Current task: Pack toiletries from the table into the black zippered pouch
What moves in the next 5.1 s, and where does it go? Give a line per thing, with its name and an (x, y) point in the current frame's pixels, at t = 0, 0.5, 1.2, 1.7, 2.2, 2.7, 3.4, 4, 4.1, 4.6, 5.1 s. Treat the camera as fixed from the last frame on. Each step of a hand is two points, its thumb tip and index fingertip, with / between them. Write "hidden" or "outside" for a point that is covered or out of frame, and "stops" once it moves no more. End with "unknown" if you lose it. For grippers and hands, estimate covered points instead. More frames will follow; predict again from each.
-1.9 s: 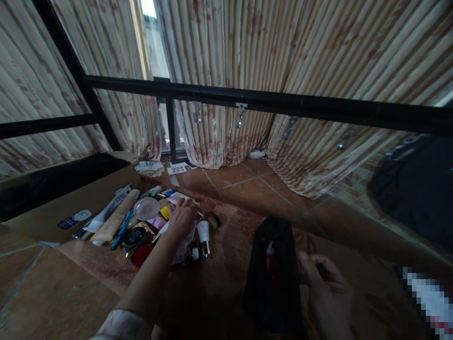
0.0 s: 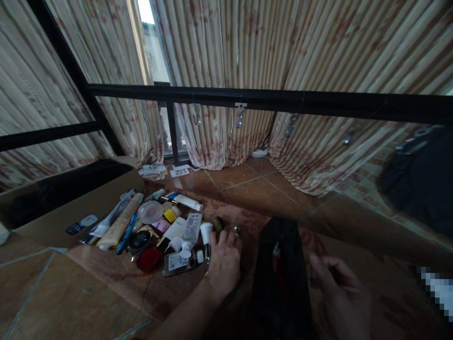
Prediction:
pink tube with silver cap: (229, 253) (223, 259) (227, 276) stops
white toothpaste tube with purple print: (191, 230) (191, 230) (193, 226) (192, 209) (228, 228) (233, 226) (240, 228) (241, 227) (240, 227) (231, 228) (232, 224)
left hand: (234, 256)/(241, 245) (229, 238)/(232, 230) (193, 239)/(196, 225) (195, 224)/(200, 215) (219, 219)/(238, 232) (223, 222)/(246, 229) (230, 224)/(247, 232) (233, 225)/(244, 231) (233, 226)/(243, 231) (232, 227)/(236, 227) (241, 244)/(237, 226)

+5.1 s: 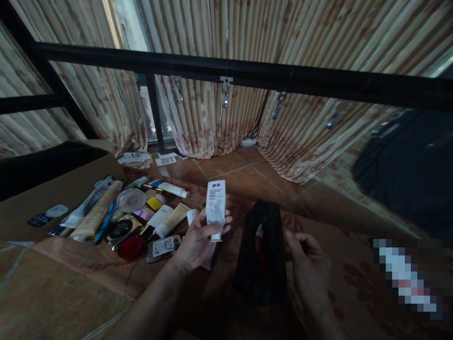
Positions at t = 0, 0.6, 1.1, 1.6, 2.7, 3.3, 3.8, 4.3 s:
white toothpaste tube with purple print: (216, 209) (223, 208) (221, 210) (220, 213) (222, 213) (221, 213) (231, 219) hidden
left hand: (225, 227)/(222, 211) (231, 227)/(228, 213) (227, 220)/(226, 215) (218, 212)/(225, 211) (226, 216)/(227, 213) (227, 217)/(227, 214) (230, 226)/(229, 229) unknown

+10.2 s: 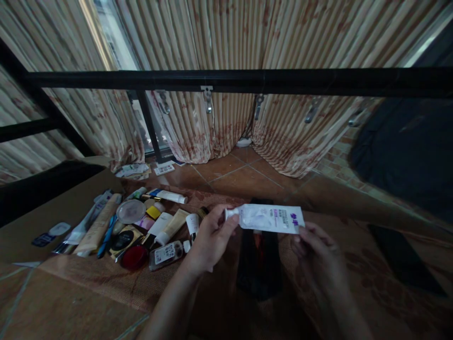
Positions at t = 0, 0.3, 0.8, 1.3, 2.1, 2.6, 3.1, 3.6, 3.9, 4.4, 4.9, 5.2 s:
pink tube with silver cap: (218, 251) (218, 251) (218, 251) (218, 251) (218, 251) (218, 251) (214, 241) (220, 241) (222, 250) stops
white toothpaste tube with purple print: (268, 218) (253, 219) (233, 220) (252, 244) (251, 233) (249, 240) stops
small dark round jar: (203, 212) (203, 212) (203, 212) (203, 212) (203, 212) (203, 212) (203, 212) (203, 212) (203, 212) (205, 213) (214, 216) (212, 220)
left hand: (241, 215)/(239, 212) (231, 205)/(229, 207) (233, 205)/(230, 216) (260, 227)/(256, 213) (252, 228)/(249, 227) (226, 216)/(228, 217) (211, 233)/(212, 232) (223, 245)/(221, 232) (220, 231)/(218, 231) (207, 220)/(204, 206) (214, 224)/(216, 212) (199, 228)/(203, 210)
right hand: (297, 228)/(298, 230) (270, 243)/(276, 250) (295, 227)/(292, 230) (297, 226)/(293, 233) (304, 225)/(302, 234) (301, 226)/(300, 233) (297, 225)/(298, 233) (291, 226)/(293, 235) (289, 227)/(291, 236) (288, 227)/(290, 237) (294, 228)/(296, 237) (295, 228)/(297, 236)

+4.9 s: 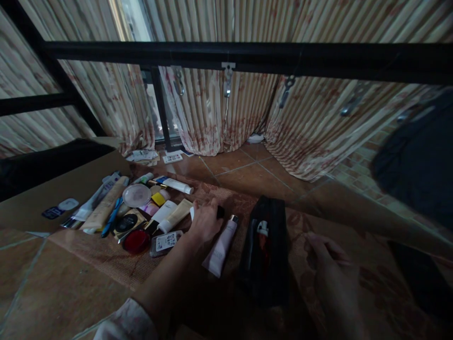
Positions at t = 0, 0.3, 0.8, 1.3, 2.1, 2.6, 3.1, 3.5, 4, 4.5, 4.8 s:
white bottle with silver cap: (193, 213) (193, 213) (198, 224) (203, 225) (195, 212) (194, 216) stops
left hand: (218, 219)/(221, 206) (202, 221)/(208, 203) (199, 247)/(207, 212) (196, 236)/(208, 214) (202, 214)/(200, 213) (194, 224)/(197, 214) (176, 240)/(179, 230) (177, 253)/(183, 238) (175, 242)/(177, 235) (178, 238)/(177, 228) (176, 227)/(177, 211)
right hand: (306, 234)/(306, 244) (307, 234)/(307, 243) (300, 232)/(301, 240) stops

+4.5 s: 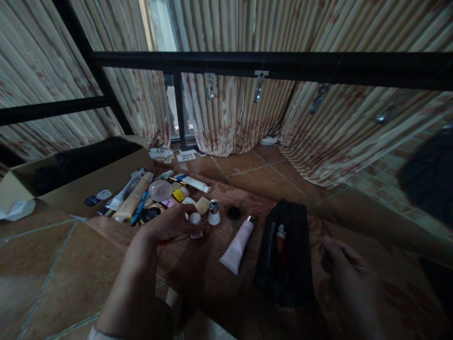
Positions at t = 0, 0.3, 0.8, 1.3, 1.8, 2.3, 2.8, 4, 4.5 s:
left hand: (200, 232)/(199, 223) (201, 221)/(200, 207) (202, 192)/(200, 191) (164, 183)/(162, 183) (188, 187)/(186, 189) (215, 200)/(213, 198) (217, 206)/(218, 202) (220, 210)/(217, 207) (221, 213)/(219, 209)

